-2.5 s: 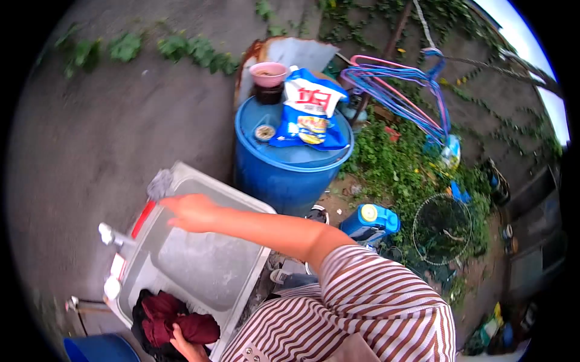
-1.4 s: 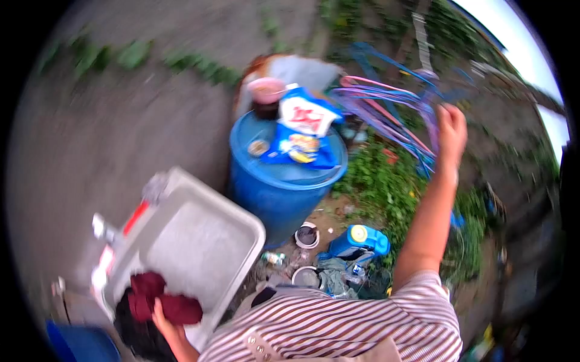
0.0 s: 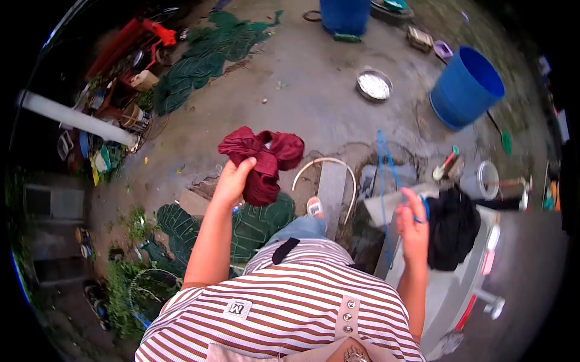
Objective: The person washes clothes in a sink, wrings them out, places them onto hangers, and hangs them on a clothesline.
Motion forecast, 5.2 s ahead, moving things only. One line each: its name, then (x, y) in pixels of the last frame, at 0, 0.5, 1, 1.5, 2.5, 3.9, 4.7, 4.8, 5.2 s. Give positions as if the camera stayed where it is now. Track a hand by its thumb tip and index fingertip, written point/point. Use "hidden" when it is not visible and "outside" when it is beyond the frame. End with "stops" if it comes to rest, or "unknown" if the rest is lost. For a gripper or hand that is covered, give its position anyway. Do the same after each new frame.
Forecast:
maroon trousers: (262, 159) (236, 61) outside outside outside outside outside outside outside
blue plastic hanger: (395, 199) (296, 86) (321, 30) outside outside outside outside outside outside
left hand: (253, 158)/(256, 149) (220, 104)/(228, 103) outside outside outside outside outside outside outside
right hand: (405, 208)/(406, 191) (287, 84)/(291, 74) (309, 22)/(311, 24) outside outside outside outside outside outside

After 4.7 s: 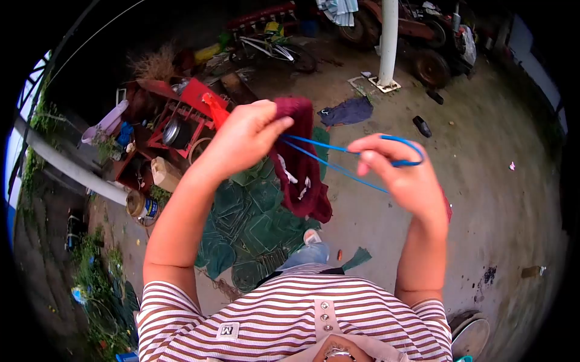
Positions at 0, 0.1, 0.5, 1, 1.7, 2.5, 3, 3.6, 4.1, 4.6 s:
maroon trousers: (297, 163) (316, 133) (294, 55) (266, 22) (257, 22) (235, 3) (253, 37) (246, 93) hidden hidden
blue plastic hanger: (344, 161) (346, 133) (340, 52) (284, 49) (253, 36) outside outside hidden hidden hidden
left hand: (290, 124)/(281, 123) (315, 116)/(308, 110) (293, 47)/(294, 49) (244, 48)/(249, 43) (223, 43)/(225, 35) (220, 196)/(218, 195) (293, 259)/(295, 260) (296, 337)/(294, 336) (331, 349)/(333, 348) outside
right hand: (367, 156)/(356, 152) (356, 125)/(346, 121) (332, 107)/(337, 94) (343, 69)/(343, 70) (294, 37)/(294, 30) outside outside (240, 206)/(240, 209) (194, 290)/(195, 291) outside

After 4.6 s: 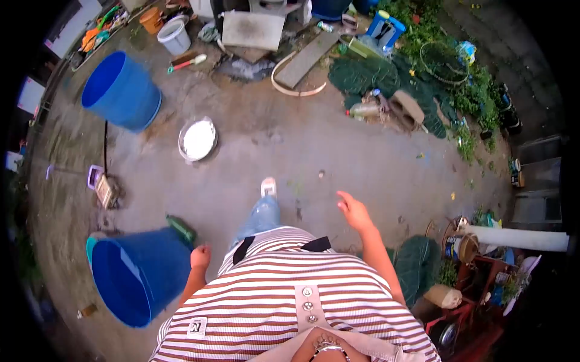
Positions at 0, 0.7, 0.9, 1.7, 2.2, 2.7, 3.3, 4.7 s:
left hand: (206, 248)/(208, 248) (243, 90)/(244, 92) (251, 83)/(250, 86) outside outside outside outside outside
right hand: (340, 207)/(339, 199) (364, 125)/(363, 126) (369, 74)/(368, 74) outside outside outside outside outside

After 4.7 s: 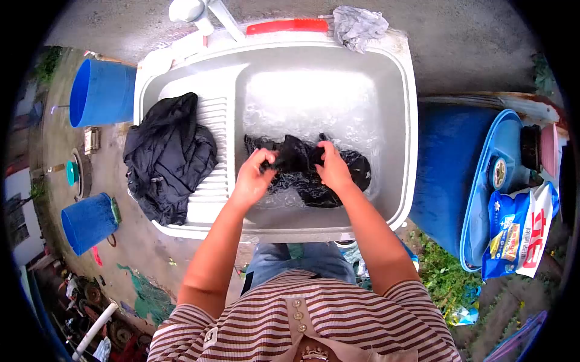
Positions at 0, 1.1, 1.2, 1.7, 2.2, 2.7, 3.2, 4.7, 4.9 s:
black shorts: (306, 170) (308, 115) (308, 123) (310, 125) (303, 151) (280, 244) (298, 173) (295, 192) (281, 180)
left hand: (273, 171)/(270, 163) (255, 152)/(269, 126) (270, 166)/(277, 146) (286, 181)/(287, 172) (316, 205)/(315, 182) (275, 144)/(305, 171) (272, 159)/(304, 159) (300, 231)/(302, 210) (290, 219)/(284, 191)
right hand: (317, 164)/(321, 145) (357, 142)/(368, 138) (344, 153)/(352, 148) (336, 170)/(338, 170) (315, 182)/(331, 168) (263, 321)/(268, 297) (337, 164)/(320, 148) (279, 150)/(288, 133) (269, 150)/(287, 120)

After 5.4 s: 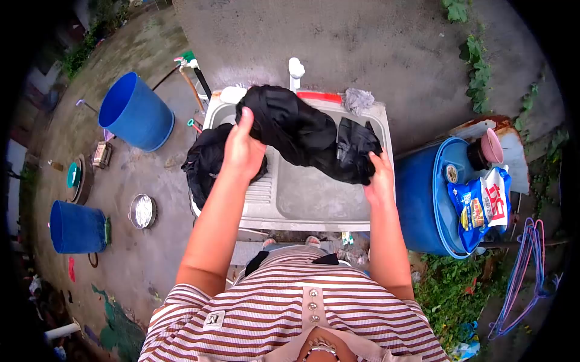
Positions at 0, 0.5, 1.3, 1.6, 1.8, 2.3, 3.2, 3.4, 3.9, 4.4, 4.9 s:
black shorts: (306, 134) (241, 114) (223, 163) (238, 174) (241, 195) (256, 203) (262, 205) (261, 204) (265, 209) (258, 221) (255, 220)
left hand: (246, 107)/(267, 101) (196, 60)/(249, 41) (217, 138)/(215, 145) (234, 180)/(222, 181) (237, 181)/(224, 165) (251, 188)/(243, 185) (251, 195)/(250, 193) (246, 192)/(247, 188) (249, 203)/(250, 195) (244, 207)/(254, 205) (246, 205)/(258, 203)
right hand: (369, 152)/(369, 140) (284, 162)/(295, 126) (247, 141)/(247, 138) (260, 146)/(260, 142) (245, 167)/(245, 162) (276, 180)/(272, 167) (270, 191)/(269, 178) (267, 204)/(270, 188) (280, 203)/(276, 192) (269, 207)/(264, 195) (264, 212)/(267, 190)

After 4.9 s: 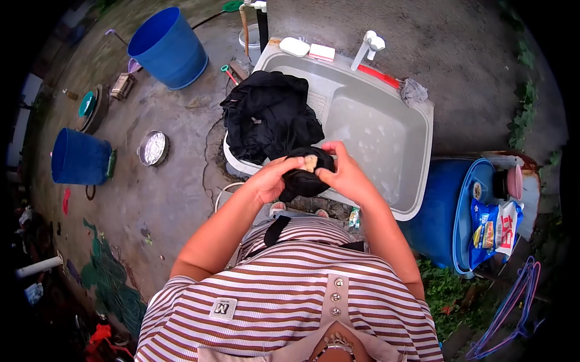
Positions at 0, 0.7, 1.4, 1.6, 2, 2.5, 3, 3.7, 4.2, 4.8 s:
black shorts: (304, 176) (299, 173) (283, 173) (278, 177) (277, 180) (298, 170) (308, 165) (300, 151) (344, 130) (359, 133)
crumpled beige wad: (310, 163) (314, 166) (256, 159) (192, 167) (225, 155) (351, 187) (365, 248) hidden hidden hidden
left hand: (302, 158)/(311, 160) (297, 154)/(305, 157) (283, 181)/(279, 172) (281, 185)/(278, 177) (268, 183)/(268, 175) (292, 152)/(295, 151) (319, 165)/(318, 161) (290, 123)/(283, 122) (344, 46)/(335, 48) (363, 58)/(354, 51)
right hand: (318, 170)/(324, 148) (324, 171)/(311, 149) (263, 155)/(252, 146) (198, 172)/(186, 156) (239, 131)/(217, 145) (360, 187)/(352, 176) (372, 248)/(368, 244) (448, 302)/(450, 301) (509, 336)/(508, 341) (509, 341)/(509, 343)

